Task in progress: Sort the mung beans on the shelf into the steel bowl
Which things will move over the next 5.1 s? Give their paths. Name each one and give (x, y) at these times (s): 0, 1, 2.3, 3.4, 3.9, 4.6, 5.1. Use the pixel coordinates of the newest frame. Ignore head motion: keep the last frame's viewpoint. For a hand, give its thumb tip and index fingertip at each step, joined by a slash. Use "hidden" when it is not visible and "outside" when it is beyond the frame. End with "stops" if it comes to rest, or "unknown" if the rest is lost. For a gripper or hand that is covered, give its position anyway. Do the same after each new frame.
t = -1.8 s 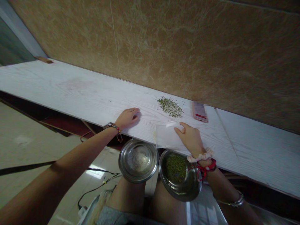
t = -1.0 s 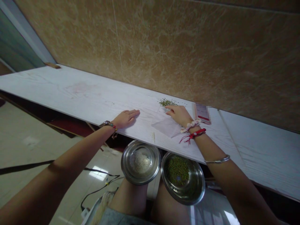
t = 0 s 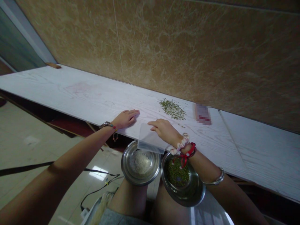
clear plastic sheet: (152, 139) (188, 124) (196, 135) (200, 135) (198, 143) (203, 141) (202, 145)
left hand: (134, 118)/(140, 114) (141, 113)/(141, 112) (149, 118)/(151, 115) (155, 125)/(155, 117) stops
right hand: (151, 128)/(145, 126) (197, 122)/(192, 121) (204, 134)/(198, 134) (209, 136)/(205, 134) (213, 145)/(203, 143) (214, 143)/(208, 140) (213, 147)/(208, 144)

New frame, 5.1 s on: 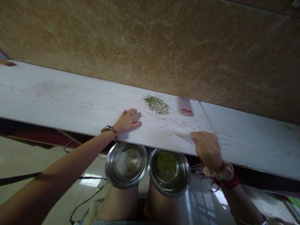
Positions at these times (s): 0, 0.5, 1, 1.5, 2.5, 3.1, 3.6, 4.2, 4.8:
clear plastic sheet: (184, 137) (182, 140) (179, 133) (175, 132) (173, 123) (180, 133) (179, 135) (174, 136) (184, 136)
left hand: (140, 122)/(140, 115) (140, 122)/(139, 115) (142, 131)/(147, 124) stops
right hand: (194, 137)/(189, 135) (192, 141)/(187, 139) (188, 136)/(184, 134) (184, 133)/(179, 132) (180, 121)/(176, 120) (189, 133)/(183, 131) (188, 136)/(182, 134) (181, 134)/(177, 135) (193, 138)/(189, 136)

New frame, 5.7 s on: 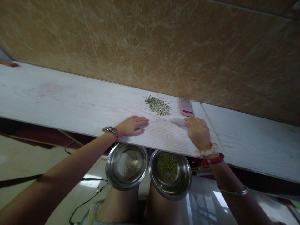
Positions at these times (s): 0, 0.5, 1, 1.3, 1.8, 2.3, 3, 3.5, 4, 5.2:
clear plastic sheet: (179, 122) (173, 122) (179, 127) (176, 125) (181, 132) (181, 132) (181, 140) (182, 142) (175, 119) (175, 119)
right hand: (185, 122)/(182, 121) (178, 119)/(174, 119) (185, 124)/(181, 123) (182, 122)/(177, 121) (188, 129)/(183, 129) (188, 131)/(184, 130) (190, 141)/(185, 140) (193, 145)/(188, 143) (179, 118)/(178, 117) (181, 118)/(178, 118)

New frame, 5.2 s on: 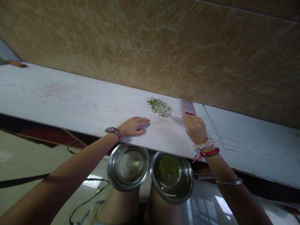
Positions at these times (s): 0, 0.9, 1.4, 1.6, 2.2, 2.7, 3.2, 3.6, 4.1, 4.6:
clear plastic sheet: (178, 121) (175, 122) (172, 120) (173, 122) (173, 121) (173, 125) (170, 120) (168, 118) (167, 119) (171, 123)
right hand: (183, 120)/(181, 120) (180, 121)/(177, 121) (178, 120)/(175, 120) (178, 120)/(175, 119) (178, 120)/(175, 119) (178, 123)/(175, 122) (175, 119)/(173, 117) (173, 118)/(170, 117) (172, 118)/(169, 118) (177, 120)/(174, 120)

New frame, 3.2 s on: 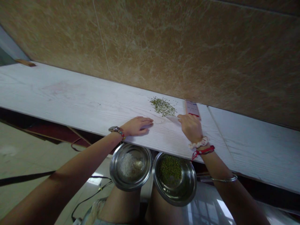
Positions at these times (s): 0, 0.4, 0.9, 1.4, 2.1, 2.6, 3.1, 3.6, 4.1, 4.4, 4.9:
clear plastic sheet: (173, 120) (172, 119) (171, 119) (174, 123) (178, 125) (178, 127) (175, 123) (175, 128) (172, 130) (184, 125) (179, 134)
right hand: (178, 119)/(176, 118) (176, 118)/(174, 117) (176, 118)/(173, 118) (181, 121)/(177, 120) (186, 123)/(182, 123) (185, 124)/(181, 124) (183, 121)/(179, 120) (182, 128)/(178, 127) (180, 130)/(175, 130) (190, 122)/(186, 121) (187, 136)/(182, 135)

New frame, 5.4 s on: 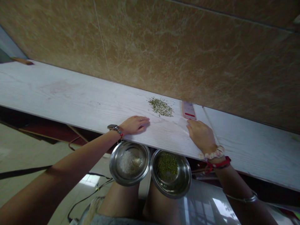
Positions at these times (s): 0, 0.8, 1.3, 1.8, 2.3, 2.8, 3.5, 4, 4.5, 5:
clear plastic sheet: (181, 126) (182, 131) (191, 132) (184, 138) (166, 133) (157, 132) (148, 129) (143, 133) (178, 114) (177, 116)
left hand: (145, 127)/(149, 124) (125, 122)/(131, 118) (125, 122)/(130, 118) (126, 121)/(130, 118) (125, 122)/(130, 117) (126, 121)/(130, 117) (124, 120)/(128, 115) (124, 120)/(128, 115) (123, 120)/(127, 114) (125, 117)/(128, 114)
right hand: (189, 124)/(186, 125) (188, 125)/(185, 124) (198, 121)/(196, 119) (189, 128)/(189, 127) (171, 124)/(170, 124) (161, 120)/(160, 119) (147, 115)/(143, 114) (145, 120)/(139, 118) (186, 106)/(186, 104) (188, 112)/(186, 110)

